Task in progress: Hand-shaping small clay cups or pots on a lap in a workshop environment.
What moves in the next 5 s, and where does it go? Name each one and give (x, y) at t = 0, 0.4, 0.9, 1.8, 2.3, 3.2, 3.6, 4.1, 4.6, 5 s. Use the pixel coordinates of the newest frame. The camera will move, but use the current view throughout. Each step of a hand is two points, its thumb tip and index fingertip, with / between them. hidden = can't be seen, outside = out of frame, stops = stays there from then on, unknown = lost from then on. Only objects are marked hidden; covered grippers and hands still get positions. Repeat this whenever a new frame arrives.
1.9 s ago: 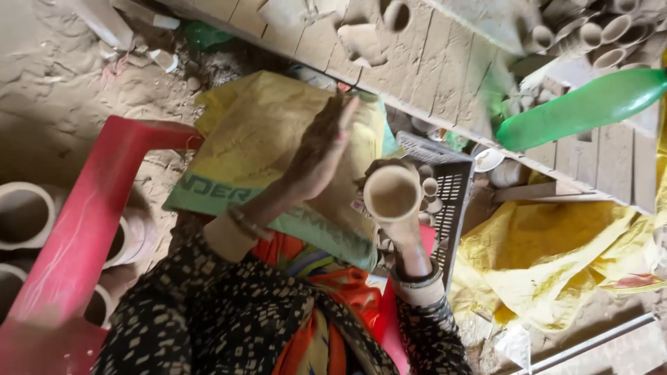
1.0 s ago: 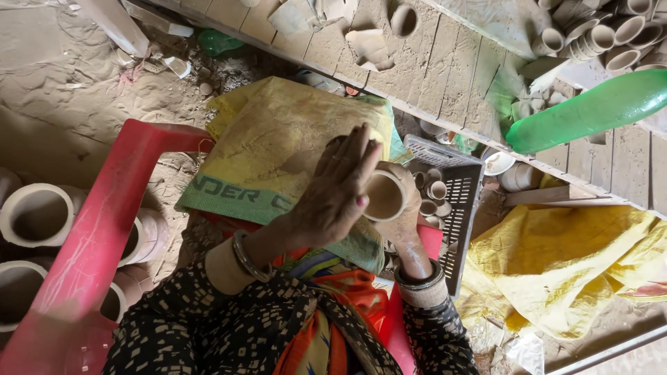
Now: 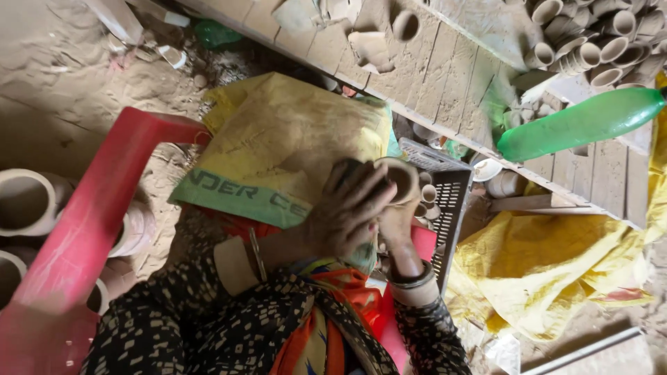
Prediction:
small clay cup: (396, 181) (399, 182) (352, 213) (393, 192) (405, 198) (369, 221) (354, 220) (379, 183) (387, 188) (391, 184)
worn sandpaper pad: (347, 172) (352, 169) (334, 150) (334, 145) (350, 170) (351, 166) (369, 173) (337, 153) (340, 165) (348, 172)
left hand: (374, 219)/(386, 183) (377, 216)/(389, 177) (364, 181)/(370, 139) (326, 167)/(330, 121) (337, 200)/(350, 143) (369, 204)/(390, 161) (357, 177)/(380, 152) (315, 163)/(341, 133) (321, 174)/(346, 144) (332, 183)/(353, 152)
right hand: (372, 186)/(379, 173) (368, 188)/(374, 171) (340, 212)/(353, 186) (355, 196)/(390, 163) (367, 218)/(384, 171) (343, 227)/(351, 185) (334, 229)/(341, 186) (394, 206)/(363, 169) (409, 180)/(372, 172) (407, 174)/(376, 169)

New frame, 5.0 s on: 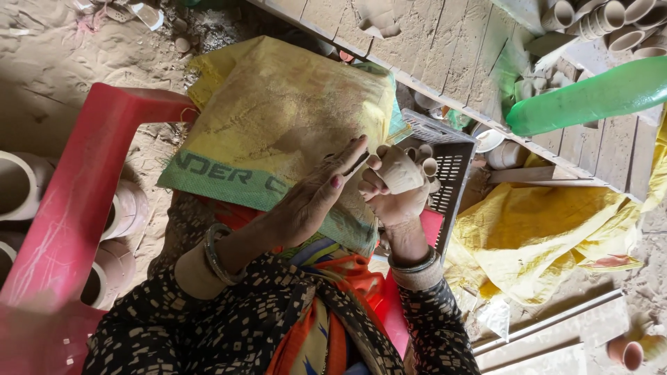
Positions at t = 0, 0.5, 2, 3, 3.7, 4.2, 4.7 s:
small clay cup: (399, 170) (369, 171) hidden (379, 189) (362, 184) (367, 194) hidden
worn sandpaper pad: (355, 162) (344, 153) (349, 139) (342, 111) (334, 156) (345, 173) (358, 181)
left hand: (337, 177)/(360, 139) (325, 154)/(352, 130) (400, 195)/(417, 153) (325, 124)/(346, 87) (380, 205)/(379, 136) (384, 213)/(368, 163) (412, 256)/(432, 206)
right hand: (416, 159)/(384, 154) (354, 188)/(383, 141) (359, 185)/(361, 163) (343, 198)/(381, 163) (342, 185)/(366, 153) (368, 193)/(362, 165) (373, 186)/(356, 171)

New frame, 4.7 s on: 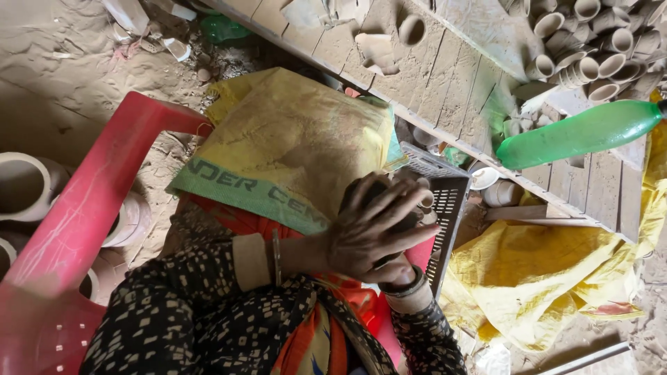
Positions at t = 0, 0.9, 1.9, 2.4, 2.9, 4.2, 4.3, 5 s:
small clay cup: hidden hidden (413, 199) (410, 146) (385, 77) outside outside outside
worn sandpaper pad: (363, 190) (365, 185) (317, 94) (260, 76) (268, 79) (292, 131) (293, 137) (305, 140)
left hand: (410, 262)/(429, 214) (419, 259)/(450, 222) (313, 89)/(326, 65) (251, 38)/(269, 40) (259, 46)/(279, 53) (281, 96)/(300, 109) (280, 94)/(299, 107) (199, 81)/(221, 96)
right hand: (375, 205)/(359, 191) (401, 188)/(387, 162) (445, 195)/(391, 180) (436, 150)/(413, 130) (396, 88)/(381, 77) outside outside outside

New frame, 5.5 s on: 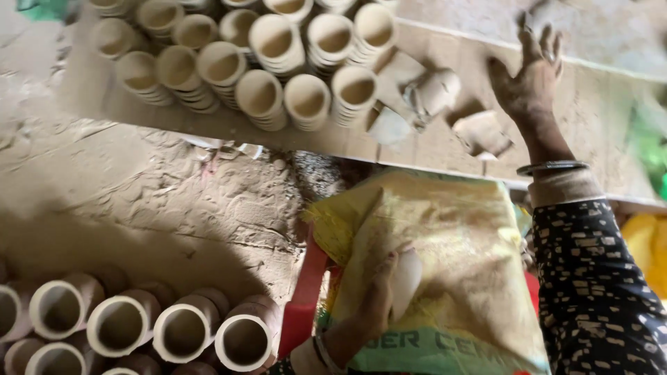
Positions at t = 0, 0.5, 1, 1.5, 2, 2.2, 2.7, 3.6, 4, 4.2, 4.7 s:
worn sandpaper pad: (404, 281) (375, 251) (369, 257) (372, 251) (376, 253) (371, 249) (378, 241) (423, 84) (422, 97) (408, 93) (412, 90)
small clay cup: (518, 87) (518, 87) (532, 87) (536, 142) (533, 166) (575, 199) hidden hidden hidden hidden hidden
left hand: (346, 210)/(360, 213) (359, 219)/(379, 213) (353, 225)/(375, 220) (358, 221)/(378, 215) (366, 221)/(384, 214) (361, 218)/(379, 210) (365, 212)/(383, 207) (436, 119)/(438, 88) (431, 129)/(436, 98) (421, 129)/(424, 100) (423, 127)/(427, 97)
right hand: (493, 68)/(515, 38) (497, 132)/(550, 101) (520, 111)/(528, 99) (539, 167)/(510, 158) (537, 187)/(511, 178) (561, 213)/(546, 199) (531, 211)/(518, 199) (595, 98)/(616, 91) outside outside outside

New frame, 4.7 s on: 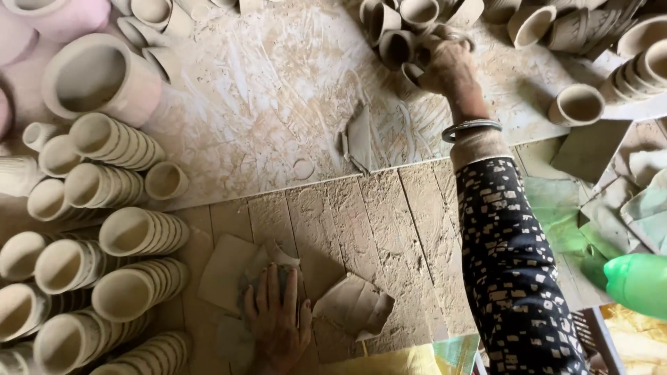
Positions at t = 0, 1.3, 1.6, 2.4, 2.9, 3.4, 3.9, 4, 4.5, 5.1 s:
worn sandpaper pad: (271, 269) (291, 261) (290, 263) (287, 259) (287, 255) (287, 264) (285, 253) stops
small clay cup: hidden (383, 209) (383, 209) (383, 209) (383, 209) (383, 209) (383, 209) (383, 209) (383, 209) (399, 234)
small clay cup: (411, 81) (363, 204) stops
small clay cup: hidden hidden hidden hidden hidden (422, 45) (412, 99) (419, 119) (463, 185) (463, 185)
small clay cup: (396, 48) (396, 48) (396, 48) (403, 30) (419, 35) (382, 65) (376, 136) (380, 150) (413, 186) (413, 186)
small clay cup: hidden hidden hidden hidden hidden hidden hidden hidden (459, 217) (472, 246)
left hand: (307, 302)/(291, 270) (324, 297)/(311, 262) (328, 300)/(312, 264) (324, 297)/(308, 261) (323, 296)/(308, 260) (321, 299)/(306, 262) (322, 288)/(306, 251) stops
right hand: (415, 75)/(417, 43) (383, 100)/(419, 40) (388, 51)/outside (419, 43)/(421, 20) (433, 38)/(431, 25) (397, 68)/(404, 60) (388, 127)/(392, 121) (395, 141)/(400, 134) (430, 198)/(442, 186) (421, 253)/(414, 244)

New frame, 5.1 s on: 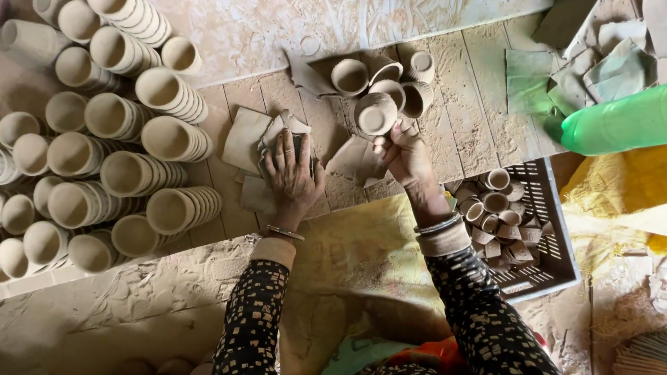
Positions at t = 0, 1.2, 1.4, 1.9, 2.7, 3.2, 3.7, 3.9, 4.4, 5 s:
small clay cup: (375, 114) (389, 136) (392, 144) hidden hidden hidden hidden hidden hidden hidden
small clay cup: (416, 99) (416, 99) (416, 99) (416, 99) (434, 89) (450, 125) (452, 155) (472, 164) (472, 177) (480, 172)
right hand: (392, 125)/(387, 120) (415, 146)/(405, 140) (421, 151)/(412, 146) (506, 170)/(500, 171) (436, 108)/(428, 101) (451, 139)/(427, 130) (471, 147)/(442, 142) (478, 145)/(435, 139) (467, 135)/(421, 146) (446, 133)/(418, 153)

